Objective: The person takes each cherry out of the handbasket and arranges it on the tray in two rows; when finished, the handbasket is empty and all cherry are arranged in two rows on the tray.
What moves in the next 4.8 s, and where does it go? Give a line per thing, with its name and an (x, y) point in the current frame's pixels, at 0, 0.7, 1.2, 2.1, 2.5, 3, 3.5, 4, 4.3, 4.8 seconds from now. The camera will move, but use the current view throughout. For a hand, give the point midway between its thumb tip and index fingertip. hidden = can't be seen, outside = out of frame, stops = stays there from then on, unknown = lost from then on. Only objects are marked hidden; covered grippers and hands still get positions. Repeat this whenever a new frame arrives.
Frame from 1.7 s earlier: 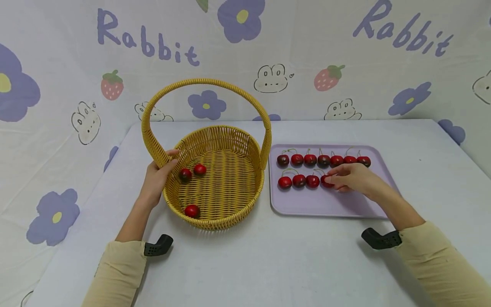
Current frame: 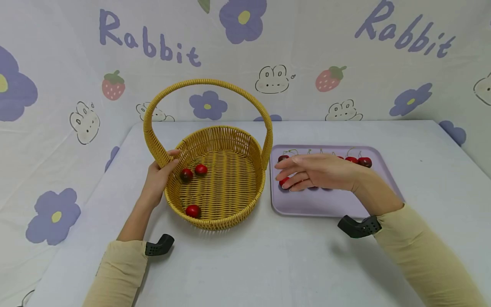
red cherry: (193, 211) (193, 211) (193, 211) (193, 211) (194, 212) (198, 207) (212, 192) (237, 181) (252, 181) (282, 180)
right hand: (285, 165) (240, 170) (218, 178) (201, 199) (201, 207) (205, 202) (217, 186) (240, 179) (254, 178) (283, 176)

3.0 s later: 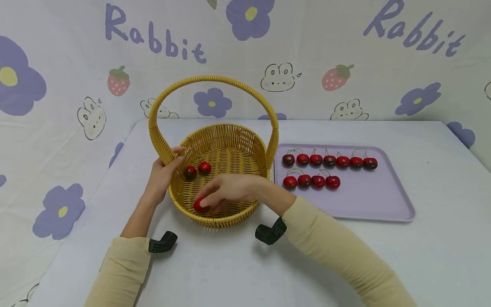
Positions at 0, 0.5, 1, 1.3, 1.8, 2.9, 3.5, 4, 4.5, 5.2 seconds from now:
red cherry: (201, 205) (215, 189) (242, 179) (257, 179) (287, 178) (348, 182) stops
right hand: (208, 199) (221, 183) (245, 176) (259, 176) (288, 174) (344, 178) (344, 179) (342, 177) (345, 176) (351, 166)

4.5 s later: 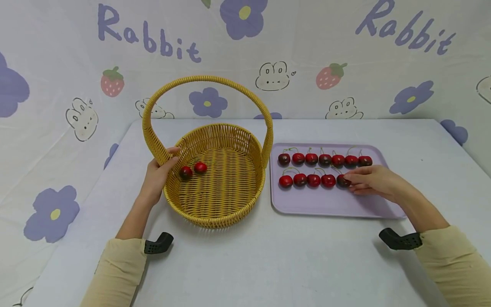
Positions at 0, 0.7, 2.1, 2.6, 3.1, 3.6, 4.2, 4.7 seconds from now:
right hand: (340, 174) (345, 165) (250, 158) (229, 148) (220, 142) (214, 142) (209, 152) (206, 161)

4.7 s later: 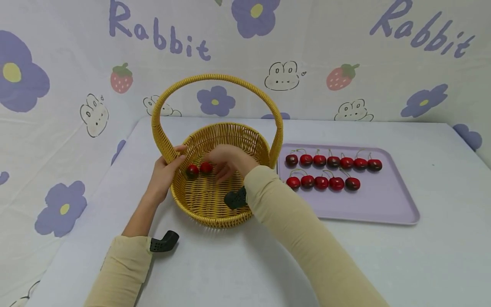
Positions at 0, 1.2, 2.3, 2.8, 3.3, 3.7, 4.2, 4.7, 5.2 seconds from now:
red cherry: (206, 168) (208, 165) (224, 163) (251, 175) (291, 181) (326, 179) (362, 180) (369, 186) (366, 186)
right hand: (213, 160) (214, 154) (228, 161) (252, 172) (288, 175) (320, 173) (355, 175) (360, 180) (357, 179)

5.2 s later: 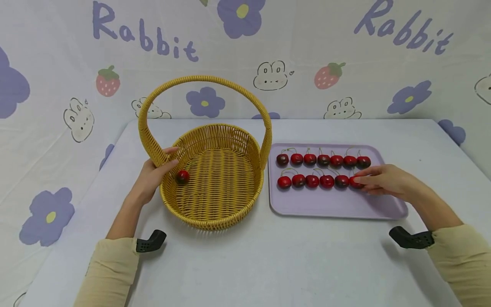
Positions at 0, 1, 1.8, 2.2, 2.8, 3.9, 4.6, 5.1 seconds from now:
right hand: (348, 176) (354, 172) (355, 159) (325, 157) (272, 161) (218, 152) (205, 153) (196, 162)

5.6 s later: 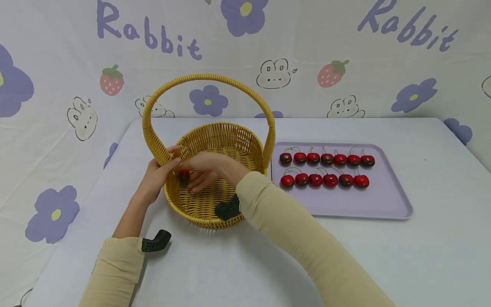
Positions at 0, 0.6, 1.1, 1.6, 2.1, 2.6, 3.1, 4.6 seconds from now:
red cherry: (184, 176) (184, 176) (202, 163) (215, 166) (241, 169) (271, 176) (312, 183) (379, 182)
right hand: (192, 168) (191, 172) (206, 160) (220, 164) (243, 165) (273, 173) (308, 179) (370, 177)

